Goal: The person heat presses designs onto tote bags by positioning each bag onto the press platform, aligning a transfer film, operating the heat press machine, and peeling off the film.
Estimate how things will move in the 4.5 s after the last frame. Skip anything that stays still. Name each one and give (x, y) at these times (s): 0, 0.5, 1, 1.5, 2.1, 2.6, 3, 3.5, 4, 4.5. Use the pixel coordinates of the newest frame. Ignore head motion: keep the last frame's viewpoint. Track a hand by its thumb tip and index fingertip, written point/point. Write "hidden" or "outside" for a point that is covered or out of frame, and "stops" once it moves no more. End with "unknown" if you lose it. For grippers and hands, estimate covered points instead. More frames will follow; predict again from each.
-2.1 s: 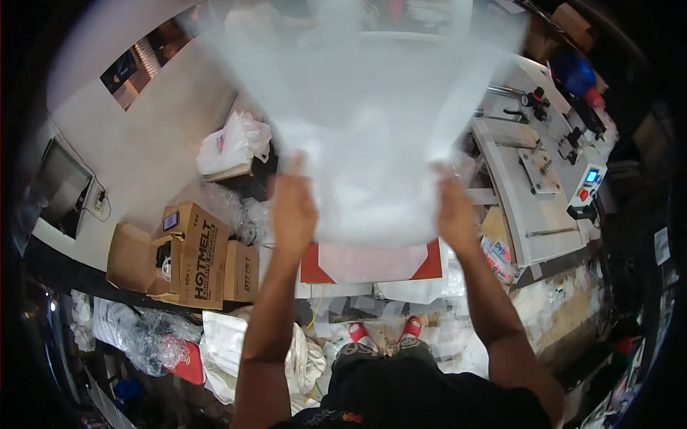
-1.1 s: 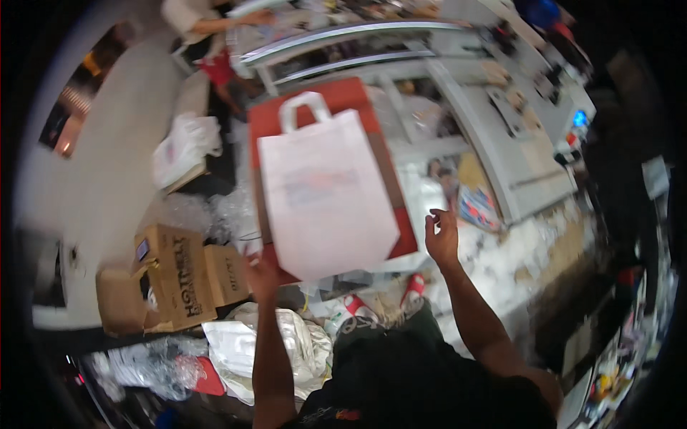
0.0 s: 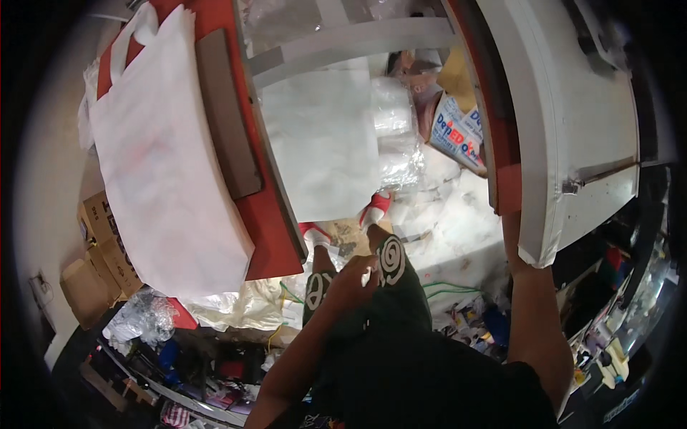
DepED logo transfer film: (458, 134) (476, 135) (392, 308) (173, 163) (145, 157) (135, 168) (116, 203) (116, 203) (116, 203) hidden
sliding heat press head: (580, 97) (580, 97) (580, 97) (580, 97) (580, 97) (580, 97) (580, 97) outside outside (120, 143)
left hand: (373, 276)/(369, 262) (323, 301)/(321, 293) (377, 311)/(357, 256) (131, 208)/(139, 204) (141, 205)/(129, 189) (140, 207)/(130, 187) (149, 269)/(135, 265) (213, 297)/(213, 293) (259, 303)/(259, 299) (325, 339)/(327, 338)
right hand: (489, 171)/(496, 155) (503, 139)/(513, 134) (439, 293)/(425, 293) (200, 188)/(179, 142) (220, 172)/(214, 137) (215, 172)/(213, 130) (629, 183)/(652, 179) (620, 154)/(628, 151) (413, 269)/(439, 222) (155, 312)/(110, 282)

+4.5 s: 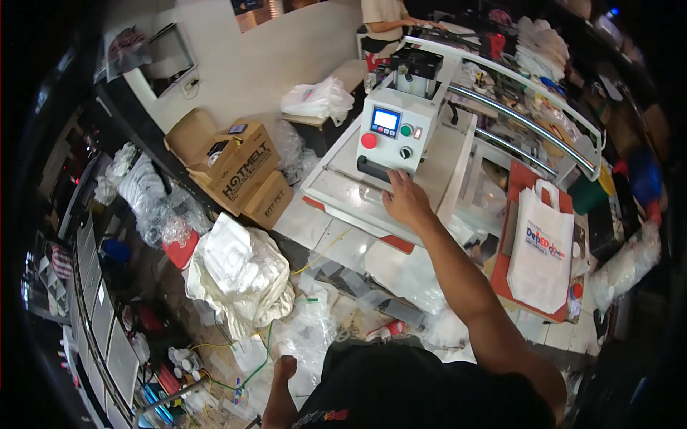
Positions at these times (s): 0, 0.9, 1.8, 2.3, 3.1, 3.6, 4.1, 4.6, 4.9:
white tote bag: (399, 268) (399, 268) (399, 268) (399, 268) (422, 262) (436, 340) (599, 238) (539, 253) (540, 253)
DepED logo transfer film: (544, 242) (544, 242) (533, 244) (424, 336) hidden hidden hidden hidden hidden
sliding heat press head: (392, 156) (385, 142) stops
left hand: (294, 360)/(293, 363) (320, 358)/(322, 362) (356, 376)/(355, 383) (339, 354)/(336, 354) (306, 408)/(301, 408) (404, 315)/(399, 300) (547, 200)/(551, 177) (511, 247)/(511, 234) (516, 252)/(516, 236)
right hand: (386, 193)/(391, 171) (556, 278)/(561, 273) (559, 246)/(560, 246) (446, 348)/(445, 344) (418, 277)/(424, 282) (470, 342)/(478, 331) (633, 294)/(637, 285) (556, 273)/(558, 265) (558, 274)/(562, 267)

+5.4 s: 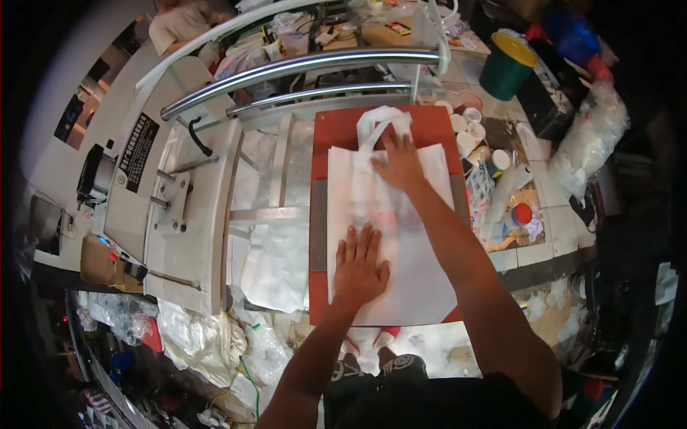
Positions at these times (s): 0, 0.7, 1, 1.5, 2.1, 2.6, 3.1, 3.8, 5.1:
white tote bag: (392, 234) (387, 233) (383, 235) (386, 271) stops
DepED logo transfer film: hidden hidden hidden hidden (384, 306) (394, 311) (348, 362) (397, 236) (375, 280)
left hand: (384, 262)/(375, 232) (385, 263)/(376, 232) (386, 263)/(377, 233) (297, 299)/(295, 287) (296, 425)/(294, 420) (301, 403)/(299, 401) (295, 339)/(294, 334) (349, 259)/(346, 239) (163, 265)/(145, 254)
right hand: (378, 159)/(387, 138) (377, 173)/(389, 149) (382, 132)/(401, 121) (396, 343)/(403, 339) (389, 288)/(398, 277) (411, 289)/(419, 281) (399, 326)/(397, 317) (440, 225)/(453, 207) (531, 322)/(540, 317)

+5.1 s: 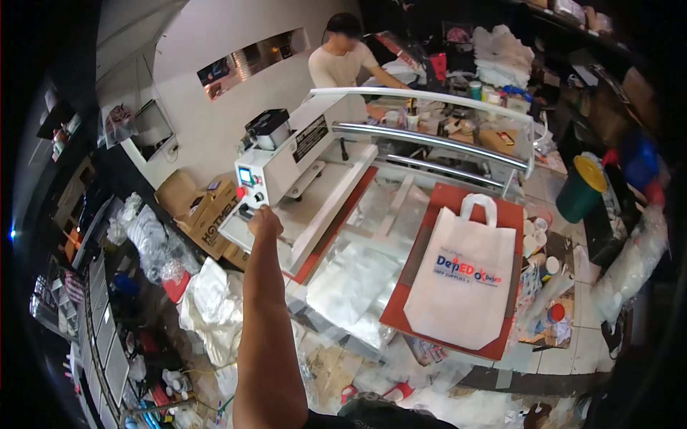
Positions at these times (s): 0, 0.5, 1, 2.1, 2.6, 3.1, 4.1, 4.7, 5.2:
white tote bag: (346, 284) (346, 284) (346, 284) (346, 284) (346, 284) (346, 284) (349, 279) (349, 270) (259, 273)
DepED logo transfer film: hidden hidden (297, 216) (297, 216) (310, 220) (265, 316) hidden hidden hidden
sliding heat press head: (298, 182) (333, 196) (424, 233) (475, 247) stops
left hand: (275, 227)/(262, 211) (317, 248)/(309, 233) (260, 342)/(260, 337) (239, 334)/(239, 336) (215, 317)/(214, 321) (230, 306)/(230, 309) (220, 351)/(218, 350) (238, 337)/(237, 337) (279, 311)/(285, 290)
right hand: (537, 404)/(546, 401) (483, 316)/(490, 308) (362, 268)/(379, 260) (322, 231)/(330, 222) (338, 220)/(345, 220) (288, 327)/(293, 330) (359, 312)/(372, 320) (363, 311)/(369, 315) (323, 348)/(359, 345)

